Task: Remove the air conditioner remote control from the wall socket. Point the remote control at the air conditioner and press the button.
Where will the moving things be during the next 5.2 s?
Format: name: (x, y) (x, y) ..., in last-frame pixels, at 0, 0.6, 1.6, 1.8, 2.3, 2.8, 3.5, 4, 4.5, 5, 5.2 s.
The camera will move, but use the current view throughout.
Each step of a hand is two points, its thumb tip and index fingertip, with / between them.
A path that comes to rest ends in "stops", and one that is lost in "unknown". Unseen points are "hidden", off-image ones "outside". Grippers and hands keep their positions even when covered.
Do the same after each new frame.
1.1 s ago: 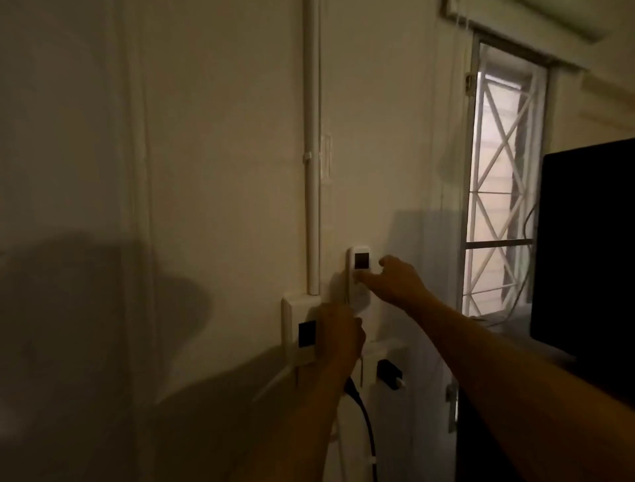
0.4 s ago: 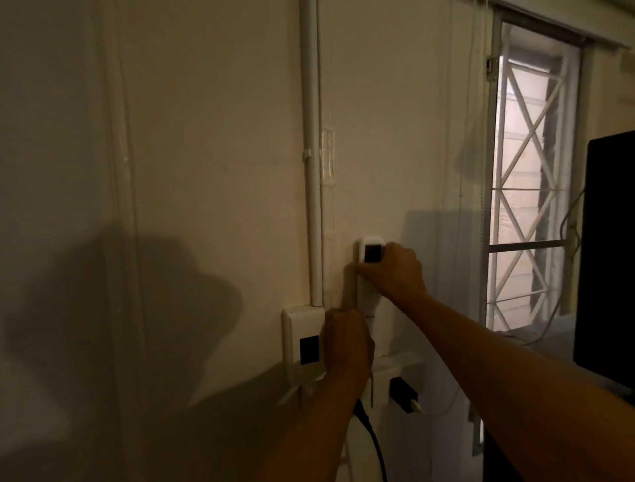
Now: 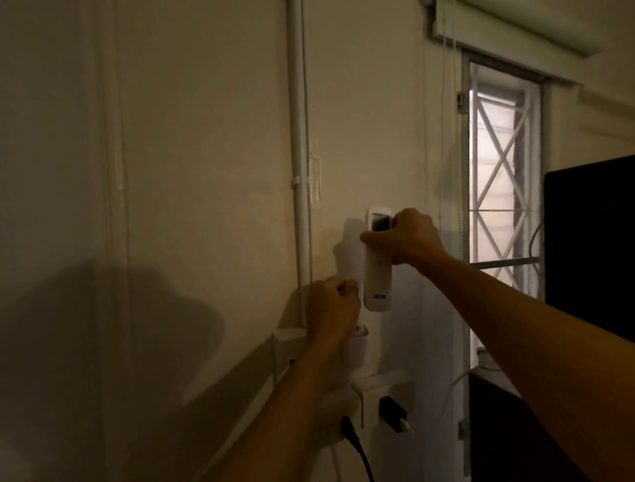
white air conditioner remote control: (378, 259) (378, 227) (497, 86) (531, 63) (559, 37) (566, 42) (565, 33) (575, 29) (561, 41) (499, 78) (458, 119)
left hand: (353, 277)/(356, 286) (377, 245)/(370, 244) (494, 113)/(482, 119) (528, 90)/(512, 98) (551, 63)/(538, 69) (563, 67)/(543, 77) (562, 59)/(539, 69) (571, 55)/(541, 70) (555, 71)/(543, 75) (487, 117)/(469, 125) (449, 148)/(434, 154)
right hand: (360, 236)/(386, 231) (388, 239)/(385, 233) (514, 111)/(504, 104) (547, 49)/(539, 57) (571, 14)/(565, 26) (578, 21)/(576, 33) (577, 11)/(579, 17) (588, 4)/(594, 6) (571, 21)/(577, 25) (471, 77)/(498, 78) (437, 113)/(462, 108)

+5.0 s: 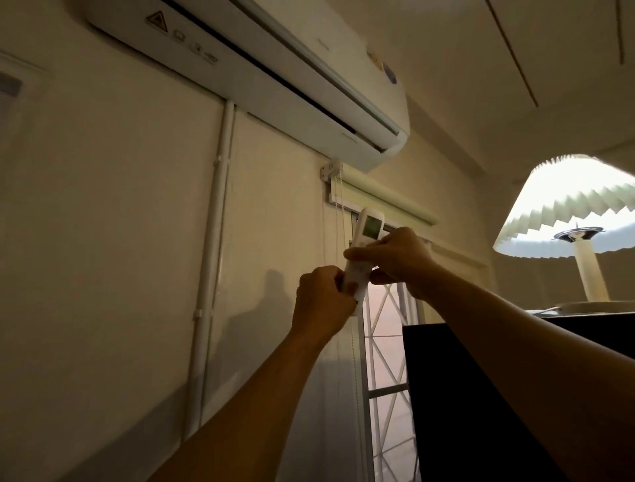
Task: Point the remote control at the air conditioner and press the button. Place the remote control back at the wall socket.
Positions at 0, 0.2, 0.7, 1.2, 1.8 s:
white air conditioner remote control: (362, 257) (339, 280) (276, 364) (260, 427) (254, 447)
left hand: (358, 282)/(348, 283) (334, 300)/(324, 301) (268, 394)/(261, 390) (249, 453)/(243, 443) (244, 474)/(237, 478)
right hand: (345, 253)/(364, 253) (323, 274)/(342, 269) (260, 360)/(281, 351) (245, 427)/(264, 422) (236, 447)/(259, 441)

